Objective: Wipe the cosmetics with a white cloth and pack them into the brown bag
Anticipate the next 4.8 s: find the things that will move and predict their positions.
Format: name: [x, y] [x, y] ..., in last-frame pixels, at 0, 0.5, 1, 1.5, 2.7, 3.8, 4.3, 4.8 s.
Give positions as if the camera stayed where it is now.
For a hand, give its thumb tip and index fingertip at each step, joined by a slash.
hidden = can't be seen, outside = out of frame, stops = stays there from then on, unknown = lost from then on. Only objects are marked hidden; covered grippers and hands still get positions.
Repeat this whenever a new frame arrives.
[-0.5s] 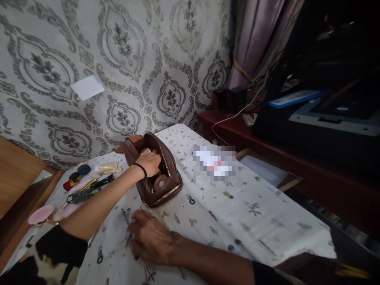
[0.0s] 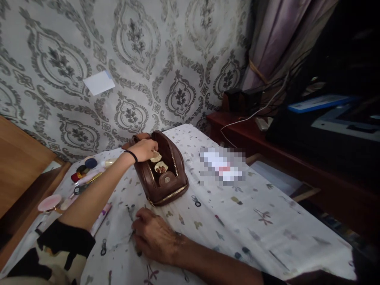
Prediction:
left hand: [156, 155]/[156, 154] [160, 168]/[156, 167] [148, 141]/[151, 141] [128, 211]/[132, 208] [116, 211]/[122, 201] [65, 202]/[57, 195] [59, 205]/[53, 201] [55, 208]/[52, 200]
right hand: [135, 238]/[135, 234] [137, 237]/[134, 236] [137, 236]/[134, 236] [138, 231]/[132, 233] [115, 217]/[114, 209] [119, 216]/[114, 214] [118, 217]/[115, 218] [117, 220]/[115, 222]

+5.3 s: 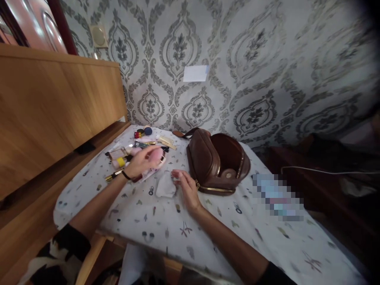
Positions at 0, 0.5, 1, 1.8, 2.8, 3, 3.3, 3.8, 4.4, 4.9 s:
round pink compact: [156, 157] [187, 178] [179, 184] [187, 177] [175, 194] [176, 189] stops
left hand: [161, 161]/[161, 147] [170, 190]/[170, 188] [175, 178]/[179, 173] [179, 170]/[179, 176] [177, 169]/[169, 181] [172, 164]/[169, 178] [174, 168]/[169, 179] [172, 167]/[175, 178] [176, 170]/[171, 180] [174, 169]/[168, 180]
right hand: [179, 172]/[172, 172] [188, 176]/[181, 175] [174, 190]/[177, 186] [183, 180]/[182, 175] [174, 192]/[174, 180] [178, 186]/[177, 178] [178, 186]/[180, 182] [179, 185]/[181, 181] [173, 192]/[181, 185] [181, 184]/[181, 186]

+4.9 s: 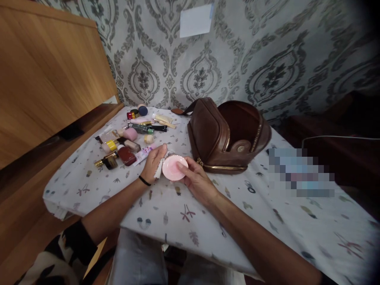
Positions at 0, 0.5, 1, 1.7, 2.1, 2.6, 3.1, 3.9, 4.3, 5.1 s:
white cloth: [161, 165] [161, 164] [166, 165] [172, 158] [162, 152] [159, 153] [162, 154] [183, 152] [179, 157] [172, 156]
round pink compact: [175, 167] [174, 165] [176, 165] [183, 157] [176, 154] [180, 158] [179, 155] [187, 160] [185, 163] [189, 156]
left hand: [168, 144]/[163, 159] [166, 143]/[166, 156] [170, 147]/[174, 153] [189, 173]/[177, 141] [179, 162]/[174, 144] [171, 148]/[173, 145] [178, 163]/[176, 143] [181, 171]/[195, 166] [180, 165]/[190, 154] [178, 158]/[180, 144]
right hand: [178, 163]/[179, 166] [172, 168]/[176, 163] [181, 158]/[175, 159] [185, 155]/[183, 156] [189, 151]/[181, 160] [182, 162]/[177, 158] [187, 152]/[182, 159] [191, 152]/[190, 152] [188, 156]/[185, 154] [186, 158]/[184, 153]

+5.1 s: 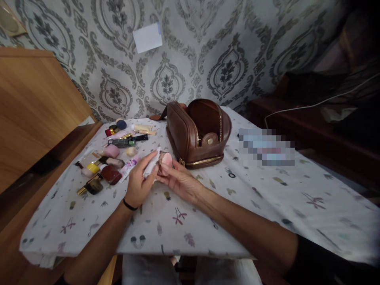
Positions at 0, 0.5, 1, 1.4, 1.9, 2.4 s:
white cloth: [151, 165] [154, 167] [155, 165] [154, 164] [144, 180] [144, 180]
round pink compact: [166, 161] [163, 163] [165, 163] [165, 164] [163, 159] [166, 135]
left hand: [157, 166]/[157, 151] [149, 172]/[160, 153] [157, 174]/[168, 157] [154, 184]/[170, 176] [157, 174]/[151, 151] [173, 141]/[164, 122]
right hand: [162, 164]/[161, 158] [167, 158]/[166, 153] [168, 159]/[167, 154] [166, 161]/[168, 156] [168, 158]/[168, 156] [176, 149]/[164, 156]

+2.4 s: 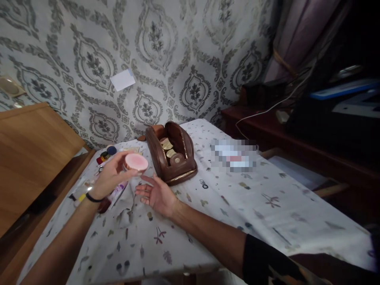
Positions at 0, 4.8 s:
round pink compact: [136, 163] [170, 138]
right hand: [151, 171]/[141, 179] [135, 188]/[133, 193]

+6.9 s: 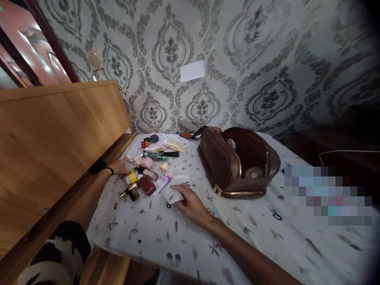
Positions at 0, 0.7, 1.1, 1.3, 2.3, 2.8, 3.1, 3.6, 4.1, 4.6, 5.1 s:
white cloth: [175, 190] [166, 195] [167, 198] [169, 195] [191, 172] [207, 185] [198, 176] [191, 197] [188, 194] [191, 179] [204, 179]
square gold compact with glitter lid: [130, 165] [194, 194] [192, 192] [191, 189] [189, 191] [196, 195] [193, 194] [200, 182] [197, 187] [197, 192] hidden
left hand: [130, 172]/[130, 163] [171, 192]/[173, 186] [172, 200]/[171, 192] [168, 194]/[168, 195] [186, 173]/[187, 179] [194, 185]/[201, 186] [188, 177]/[193, 177] [196, 182]/[194, 184] [189, 179]/[186, 189] [187, 180]/[188, 186] [213, 206]/[205, 176]
right hand: [179, 203]/[169, 189] [198, 183]/[186, 185] [203, 182]/[193, 182] [202, 183]/[194, 181] [201, 186]/[191, 182] [195, 194]/[191, 183] [202, 190]/[196, 183] [212, 180]/[203, 177] [210, 184]/[201, 182] [204, 187]/[197, 191] unknown

